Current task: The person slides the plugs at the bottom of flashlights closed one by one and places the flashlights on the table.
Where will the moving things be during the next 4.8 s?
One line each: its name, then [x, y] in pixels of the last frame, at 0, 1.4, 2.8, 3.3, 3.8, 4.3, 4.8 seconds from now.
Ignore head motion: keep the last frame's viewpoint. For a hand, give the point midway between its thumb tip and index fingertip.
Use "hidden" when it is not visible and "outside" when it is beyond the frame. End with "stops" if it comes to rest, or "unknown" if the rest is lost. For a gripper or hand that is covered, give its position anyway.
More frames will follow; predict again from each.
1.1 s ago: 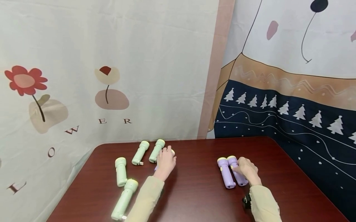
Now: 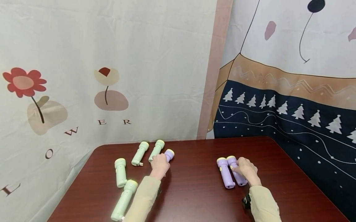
purple flashlight: [164, 162] [170, 161] [181, 166] [183, 166] [184, 165] [186, 165] [189, 164]
left hand: [160, 163] [164, 163] [177, 166] [179, 165] [180, 165] [181, 164] [184, 162]
right hand: [231, 169] [232, 169] [231, 169] [231, 169] [231, 167] [229, 164] [215, 166]

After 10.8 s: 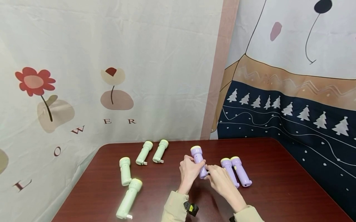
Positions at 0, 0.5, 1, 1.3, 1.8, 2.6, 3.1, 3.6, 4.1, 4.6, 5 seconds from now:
purple flashlight: [200, 162] [200, 162] [200, 164] [200, 164] [200, 165] [202, 169] [207, 173] [217, 175] stops
left hand: [194, 162] [195, 162] [195, 163] [195, 163] [195, 164] [197, 168] [202, 171] [211, 171] stops
right hand: [201, 173] [201, 174] [200, 175] [201, 177] [200, 178] [222, 172] stops

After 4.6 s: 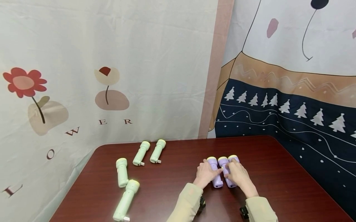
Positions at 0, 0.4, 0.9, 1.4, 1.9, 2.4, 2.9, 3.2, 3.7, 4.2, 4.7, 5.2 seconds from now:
light green flashlight: [126, 200] [126, 200] [126, 200] [126, 200] [126, 200] [126, 200] [126, 200] [127, 200] [133, 194] [147, 185] [160, 179] [173, 173]
left hand: [209, 166] [208, 168] [202, 175] [184, 175] [158, 176] [125, 187] [124, 199] [125, 200] [131, 192] [144, 185] [157, 178] [170, 173]
right hand: [222, 173] [222, 173] [222, 173] [221, 173] [221, 173] [221, 173] [222, 171] [221, 172] [221, 172] [221, 172] [220, 170] [216, 168]

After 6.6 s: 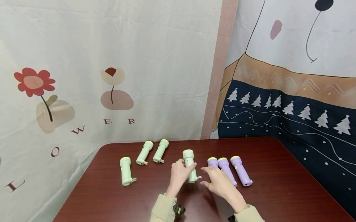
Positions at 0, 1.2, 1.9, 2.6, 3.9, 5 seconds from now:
light green flashlight: [190, 166] [193, 166] [194, 165] [194, 165] [195, 168] [202, 176]
left hand: [186, 165] [190, 166] [190, 166] [190, 165] [190, 168] [200, 175]
right hand: [197, 177] [195, 177] [196, 178] [196, 178] [195, 178] [214, 176]

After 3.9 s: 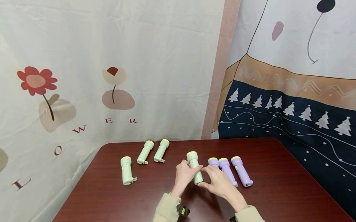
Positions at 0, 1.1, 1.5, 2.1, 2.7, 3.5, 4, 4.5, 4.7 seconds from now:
light green flashlight: [195, 168] [203, 176] [204, 175] stops
left hand: [191, 168] [201, 175] [202, 173] [201, 171] [183, 157] [159, 148] [156, 151] [157, 153] [157, 154]
right hand: [196, 177] [215, 176] stops

